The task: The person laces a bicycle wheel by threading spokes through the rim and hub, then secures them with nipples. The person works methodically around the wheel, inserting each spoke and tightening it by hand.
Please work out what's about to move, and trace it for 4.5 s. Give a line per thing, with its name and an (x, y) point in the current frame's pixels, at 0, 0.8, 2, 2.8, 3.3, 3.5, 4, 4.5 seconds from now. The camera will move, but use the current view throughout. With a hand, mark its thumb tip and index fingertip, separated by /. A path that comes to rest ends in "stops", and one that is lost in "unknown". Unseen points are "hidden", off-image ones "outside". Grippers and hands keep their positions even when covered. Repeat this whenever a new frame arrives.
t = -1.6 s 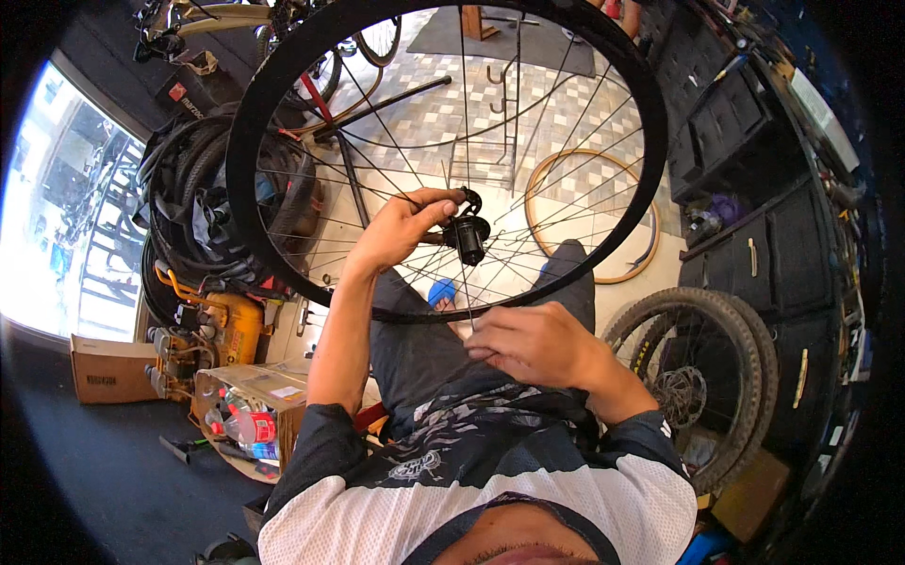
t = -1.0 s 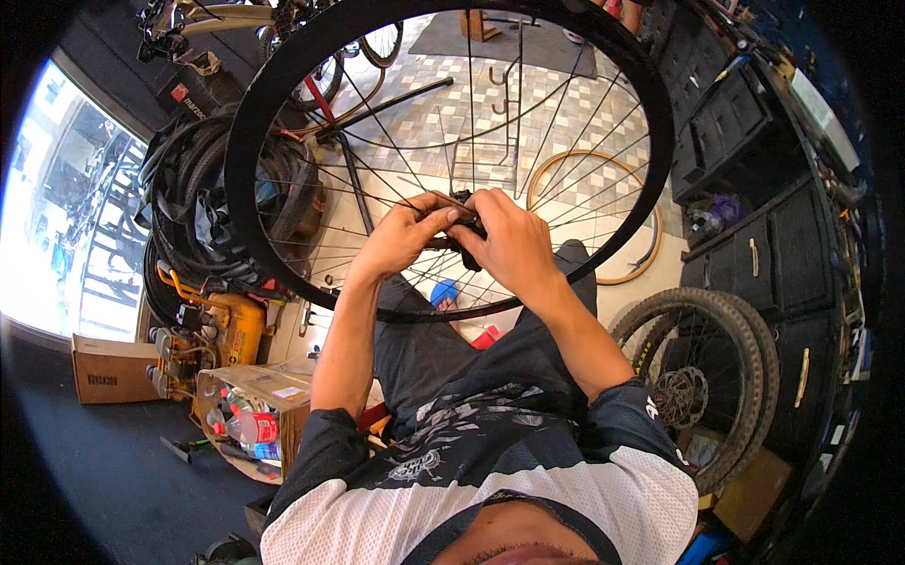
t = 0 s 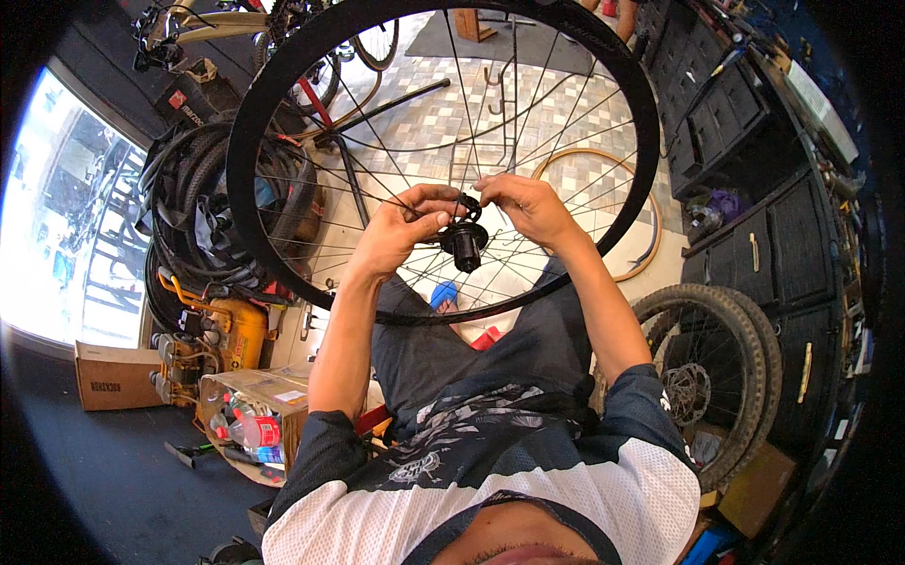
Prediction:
left hand: (448, 216)/(453, 195) (447, 208)/(448, 192) (447, 201)/(455, 200) (445, 204)/(447, 205) (445, 207)/(445, 209) stops
right hand: (494, 197)/(484, 197) (536, 220)/(528, 212) (491, 180)/(475, 177) (488, 182)/(473, 178) (489, 179)/(473, 177) (488, 179)/(472, 177) (486, 179)/(471, 178) (486, 183)/(473, 184)

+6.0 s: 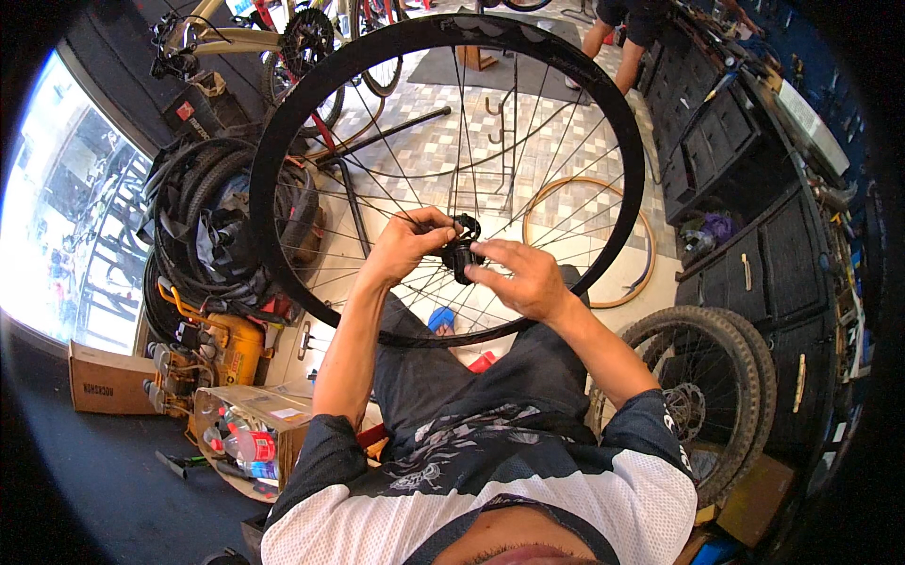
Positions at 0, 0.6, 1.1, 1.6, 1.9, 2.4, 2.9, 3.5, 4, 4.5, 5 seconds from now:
black spoked bicycle wheel without tire: (461, 249) (462, 244) (464, 247) (465, 253) (464, 257) (469, 273) (465, 284) (467, 288) (466, 282) stops
left hand: (454, 232)/(456, 231) (452, 228)/(454, 226) (452, 234)/(465, 215) (456, 238)/(463, 224) (453, 244)/(436, 249) (442, 213)/(430, 203) (376, 79)/(398, 69) (390, 73)/(409, 76) (391, 75)/(410, 80) (400, 75)/(409, 77) (402, 75)/(412, 82)
right hand: (490, 281)/(472, 272) (498, 386)/(489, 392) (534, 157)/(533, 128) (463, 174)/(459, 153) (466, 179)/(462, 163) (472, 198)/(473, 172) (458, 197)/(459, 179) (449, 191)/(448, 180) (450, 191)/(447, 176) (454, 191)/(454, 175) (457, 195)/(457, 180)

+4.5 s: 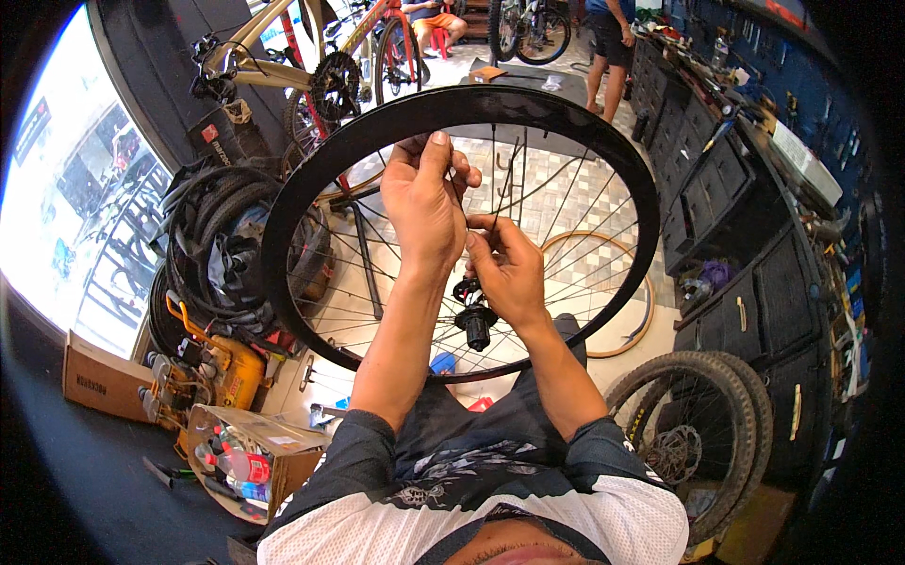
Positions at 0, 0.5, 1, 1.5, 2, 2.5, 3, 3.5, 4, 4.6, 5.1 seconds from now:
left hand: (431, 134)/(438, 136) (433, 134)/(441, 141) (434, 135)/(439, 139) (437, 133)/(440, 138) (437, 132)/(446, 136) (428, 133)/(444, 138) (425, 141)/(436, 138) (430, 132)/(445, 135) (422, 136)/(442, 138) (525, 195)/(511, 155) (521, 128)/(529, 128)
right hand: (469, 239)/(469, 226) (471, 243)/(471, 230) (474, 244)/(474, 230) (475, 242)/(474, 227) (474, 240)/(474, 225) (472, 240)/(473, 224) (475, 240)/(474, 223) (475, 238)/(477, 222) (474, 239)/(474, 221) (510, 239)/(546, 194) (515, 234)/(536, 186)

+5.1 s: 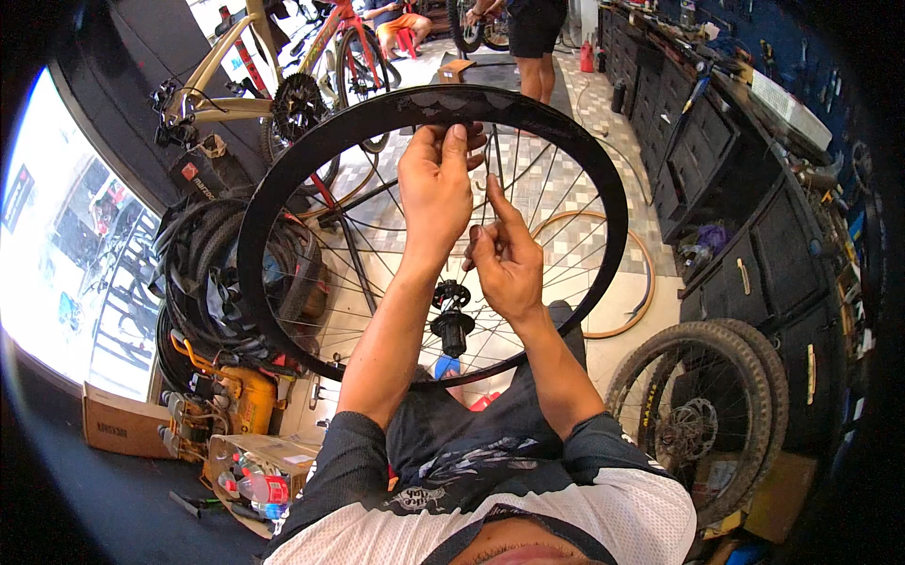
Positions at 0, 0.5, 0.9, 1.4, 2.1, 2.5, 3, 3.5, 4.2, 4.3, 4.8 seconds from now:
left hand: (459, 125)/(470, 123) (461, 130)/(468, 134) (466, 133)/(470, 136) (474, 133)/(476, 140) (473, 132)/(478, 139) (474, 127)/(479, 135) (475, 129)/(477, 139) (480, 130)/(485, 135) (475, 139)/(476, 143) (474, 129)/(473, 135) (477, 132)/(479, 137)

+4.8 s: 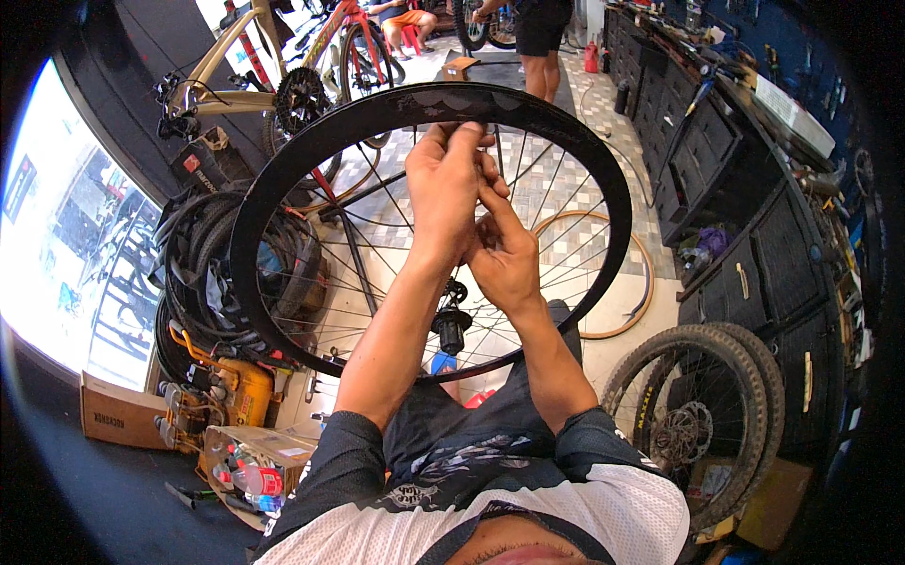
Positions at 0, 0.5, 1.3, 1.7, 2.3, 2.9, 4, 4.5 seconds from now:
left hand: (477, 128)/(478, 133) (451, 130)/(479, 133) (482, 129)/(484, 134) (475, 127)/(489, 139) (441, 290)/(425, 273) (446, 303)/(435, 285) (438, 294)/(444, 293) (428, 291)/(430, 292)
right hand: (461, 234)/(473, 179) (463, 234)/(473, 175) (457, 236)/(475, 181) (455, 236)/(474, 182) (450, 232)/(454, 209) (649, 266)/(644, 263) (623, 162)/(630, 156) (379, 245)/(410, 167)

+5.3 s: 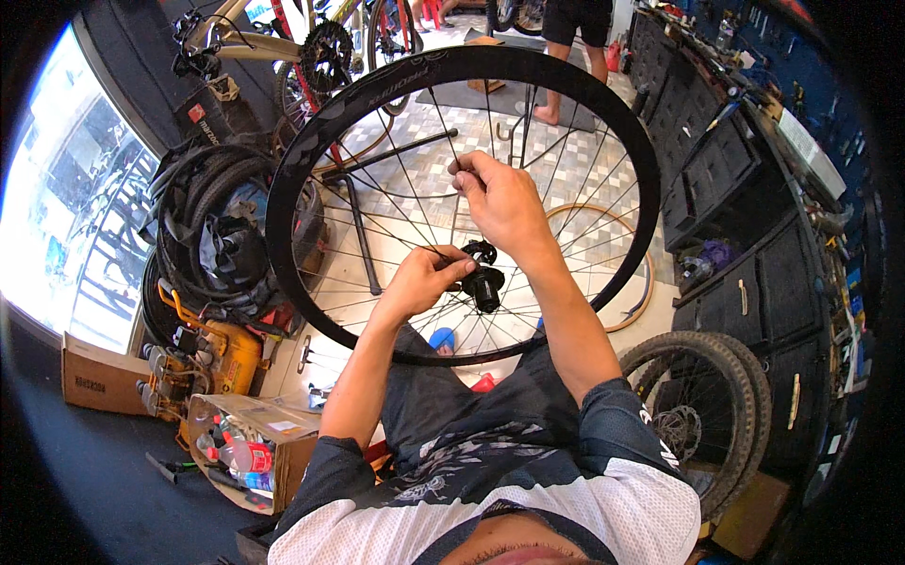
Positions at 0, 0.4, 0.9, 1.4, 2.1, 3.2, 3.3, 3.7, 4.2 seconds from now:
right hand: (461, 176)/(459, 168) (453, 180)/(465, 176) (458, 177)/(471, 172) (472, 228)/(468, 211) (518, 179)/(511, 173) (521, 190)/(523, 188) (520, 192)/(527, 191) (521, 199)/(515, 191) (508, 211)/(508, 204)

